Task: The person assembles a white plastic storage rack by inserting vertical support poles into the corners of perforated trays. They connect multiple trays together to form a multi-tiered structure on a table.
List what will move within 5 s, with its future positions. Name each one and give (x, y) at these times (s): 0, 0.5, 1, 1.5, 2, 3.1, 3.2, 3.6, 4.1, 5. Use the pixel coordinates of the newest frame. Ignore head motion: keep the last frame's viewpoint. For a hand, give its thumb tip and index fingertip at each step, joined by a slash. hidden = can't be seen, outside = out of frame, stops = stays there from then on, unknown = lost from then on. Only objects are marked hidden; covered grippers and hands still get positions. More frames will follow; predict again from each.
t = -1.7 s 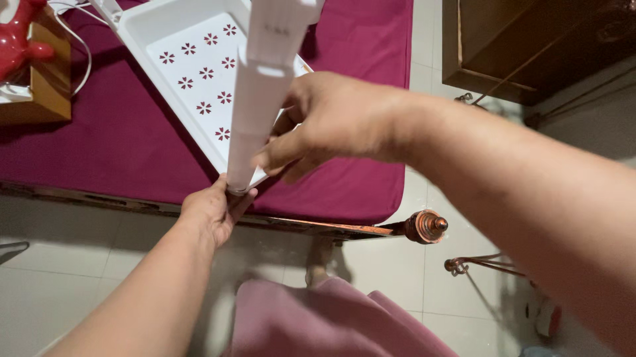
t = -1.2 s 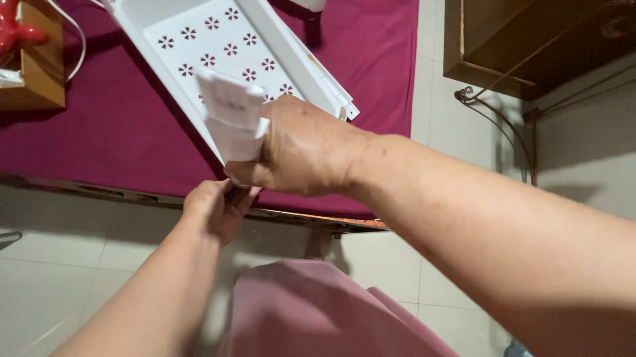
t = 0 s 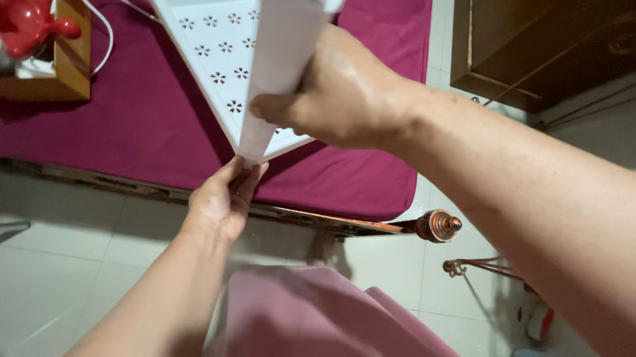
white perforated plastic tray: (227, 52) (239, 65) (226, 65) (223, 63) (216, 64) (222, 68) (218, 69) (256, 58) (236, 62) (212, 94)
white plastic support pole: (281, 64) (291, 67) (272, 83) (268, 74) (250, 73) (279, 59) (277, 59) (256, 62) (188, 81) (41, 124)
left hand: (237, 157)/(247, 158) (237, 166)/(248, 164) (235, 168)/(246, 167) (242, 168)/(253, 168) (242, 170)/(253, 167) (245, 174)/(250, 173) (243, 174)/(248, 173) (234, 183)/(233, 181) (214, 186)/(198, 163) (153, 162)/(146, 176)
right hand: (264, 111)/(260, 96) (273, 90)/(269, 73) (254, 124)/(249, 102) (263, 128)/(252, 113) (254, 135)/(249, 129) (256, 132)/(249, 118) (256, 135)/(249, 121) (237, 141)/(231, 120) (174, 120)/(173, 108) (260, 134)/(248, 121)

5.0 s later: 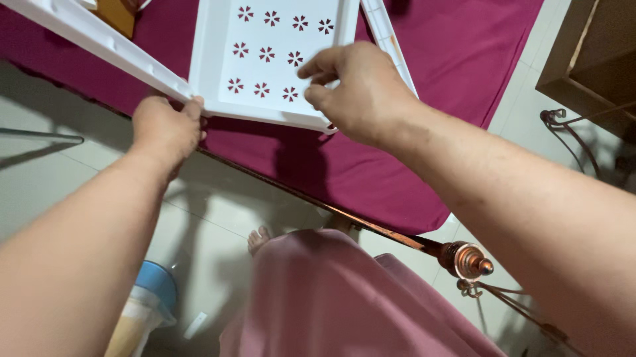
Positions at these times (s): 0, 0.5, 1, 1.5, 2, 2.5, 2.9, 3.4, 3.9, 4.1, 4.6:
white perforated plastic tray: (273, 40) (309, 44) (309, 44) (309, 44) (309, 44) (309, 44) (309, 44) (309, 44) (309, 44) (318, 40) (319, 39)
white plastic support pole: (89, 42) (78, 47) (78, 47) (78, 47) (78, 47) (78, 47) (78, 47) (78, 47) (78, 47) (178, 35) (188, 47)
white plastic support pole: (386, 38) (394, 46) (387, 59) (397, 65) (429, 55) (468, 30) (379, 45) (449, 73) (428, 64) (396, 52) (387, 63)
left hand: (202, 101)/(194, 112) (232, 125)/(210, 125) (302, 155)/(294, 164) (310, 163)/(286, 144) (302, 153)/(295, 164) (322, 28)/(318, 55) (342, 2)/(353, 7) (463, 46)/(456, 47) (325, 87)/(331, 95) (333, 90)/(345, 89) (339, 91)/(343, 85)
right hand: (314, 94)/(305, 76) (405, 107)/(404, 97) (401, 161)/(400, 147) (401, 152)/(402, 143) (448, 105)/(456, 113) (583, 68)/(611, 106) (483, 140)/(490, 132) (426, 90)/(426, 81) (458, 52)/(451, 35) (413, 53)/(407, 34) (385, 42)/(374, 25)

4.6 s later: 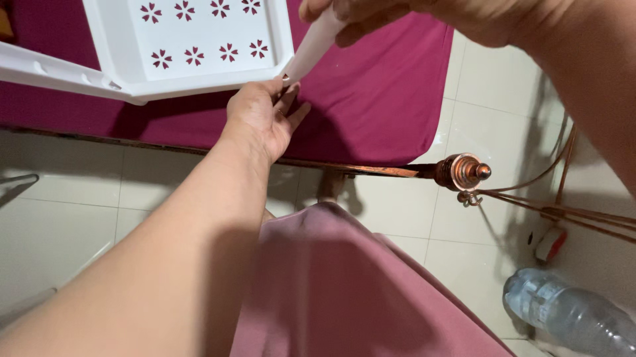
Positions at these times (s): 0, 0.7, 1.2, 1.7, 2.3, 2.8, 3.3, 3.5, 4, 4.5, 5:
white perforated plastic tray: (197, 35) (203, 36) (201, 32) (196, 29) (195, 28) (143, 54) (88, 44) (90, 68) outside (137, 3) outside
white plastic support pole: (50, 73) (48, 69) (52, 61) (37, 60) (76, 31) outside outside outside outside outside outside
white plastic support pole: (316, 42) (315, 38) (310, 41) (300, 39) (291, 57) (220, 87) (138, 61) (164, 115) (169, 146) (147, 141) (259, 177)
left hand: (279, 80)/(283, 72) (284, 80)/(292, 74) (281, 79)/(292, 77) (278, 80)/(288, 77) (274, 80)/(280, 75) (202, 84)/(218, 72) (158, 96)/(172, 86) (166, 115)/(164, 98) (199, 136)/(210, 123) (143, 115)/(170, 112) (134, 101)/(167, 111)
right hand: (296, 20)/(282, 3) (278, 27)/(258, 15) (284, 22)/(258, 13) (299, 28)/(270, 23) (290, 35)/(259, 42) (154, 31)/(171, 25) outside (107, 51)/(56, 6) (241, 212)/(229, 171) (196, 200)/(204, 183) (171, 278)/(180, 185)

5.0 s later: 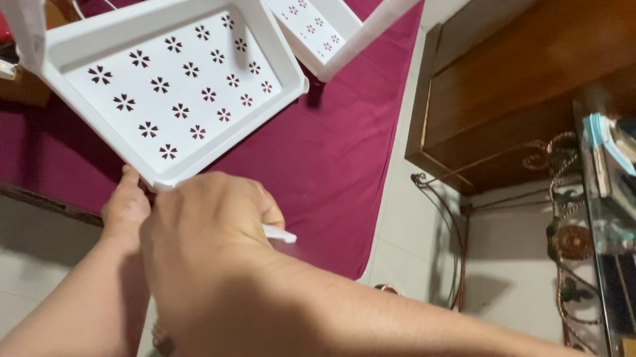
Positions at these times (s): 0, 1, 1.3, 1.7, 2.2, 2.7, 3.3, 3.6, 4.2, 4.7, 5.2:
white perforated plastic tray: (179, 87) (177, 56) (162, 67) (229, 76) (264, 97) (280, 74) (247, 62) (232, 73) (205, 104) stops
white plastic support pole: (25, 28) outside outside (85, 2) (146, 15) outside outside outside outside stops
white plastic support pole: (276, 234) (27, 144) (5, 136) (72, 88) (140, 85) (160, 28) outside outside outside stops
left hand: (127, 163)/(152, 175) (153, 169)/(145, 171) (153, 175)/(134, 172) (147, 177)/(130, 166) (160, 183)/(143, 169) (136, 123)/(123, 116) (139, 126)/(130, 133) (138, 151)/(119, 178) (133, 185)/(117, 178) (124, 193)/(111, 175) (121, 181)/(99, 157)
right hand: (191, 328)/(206, 240) outside (149, 138)/(138, 96) (311, 111)/(315, 108) (332, 137)/(335, 137) (334, 136)/(331, 138) (330, 124)/(332, 128) (327, 96)/(331, 95) (213, 46)/(207, 57) outside outside/(190, 4)

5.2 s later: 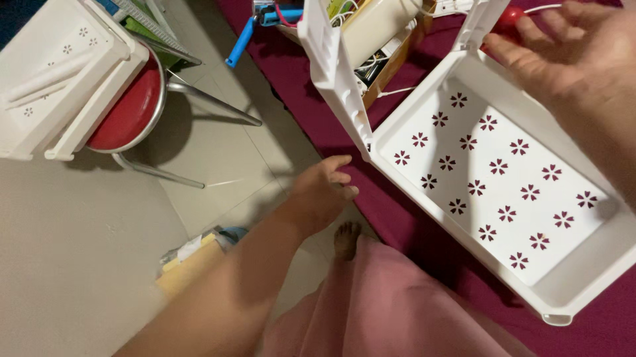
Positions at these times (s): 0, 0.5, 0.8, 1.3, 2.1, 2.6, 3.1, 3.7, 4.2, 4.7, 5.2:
white perforated plastic tray: (492, 178) (492, 178) (492, 178) (509, 173) (506, 179) (437, 169) stops
white plastic support pole: (482, 20) (482, 20) (482, 20) (468, 32) (487, 34) outside stops
white plastic support pole: (340, 84) (340, 84) (340, 84) (367, 80) (409, 84) (184, 92) stops
white plastic support pole: (48, 79) (48, 79) (48, 79) (48, 79) (48, 79) (48, 79) (48, 79) (39, 83) outside (32, 13) (206, 41)
left hand: (355, 193)/(348, 159) (366, 182)/(346, 154) (357, 171)/(339, 158) (363, 159)/(348, 150) (331, 191)/(334, 172) (212, 234)/(220, 222) (113, 138)/(121, 125) (159, 121)/(154, 132) (92, 77)/(101, 78) outside outside
right hand: (571, 33)/(520, 34) (584, 86)/(570, 87) (576, 188)/(560, 193) (552, 279)/(540, 281) (550, 290)/(562, 325) (348, 242)/(354, 243) (170, 157)/(180, 156) (148, 130)/(159, 134) (162, 127)/(174, 130) (92, 66)/(131, 13) (88, 69)/(145, 36)

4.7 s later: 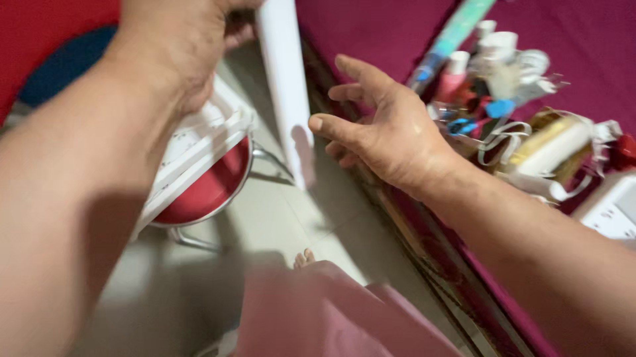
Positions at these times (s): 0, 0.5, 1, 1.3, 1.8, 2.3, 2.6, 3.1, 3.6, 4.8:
white perforated plastic tray: (608, 210) (608, 210) (608, 210) (608, 210) (630, 141) outside outside (634, 145) (604, 174) (588, 171)
white plastic support pole: (518, 30) (518, 30) (518, 30) (518, 30) (518, 30) (518, 30) (518, 30) (518, 30) (518, 30) (535, 16)
white plastic support pole: outside outside outside outside outside outside outside outside (561, 62) (432, 76)
white plastic support pole: (283, 69) hidden outside outside outside outside outside outside outside outside
left hand: outside outside outside/(627, 268) (613, 237)/(593, 236) outside outside outside outside (543, 217)/(513, 210) (454, 168)/(438, 146)
right hand: (319, 127)/(345, 63) outside outside outside outside outside outside outside outside outside

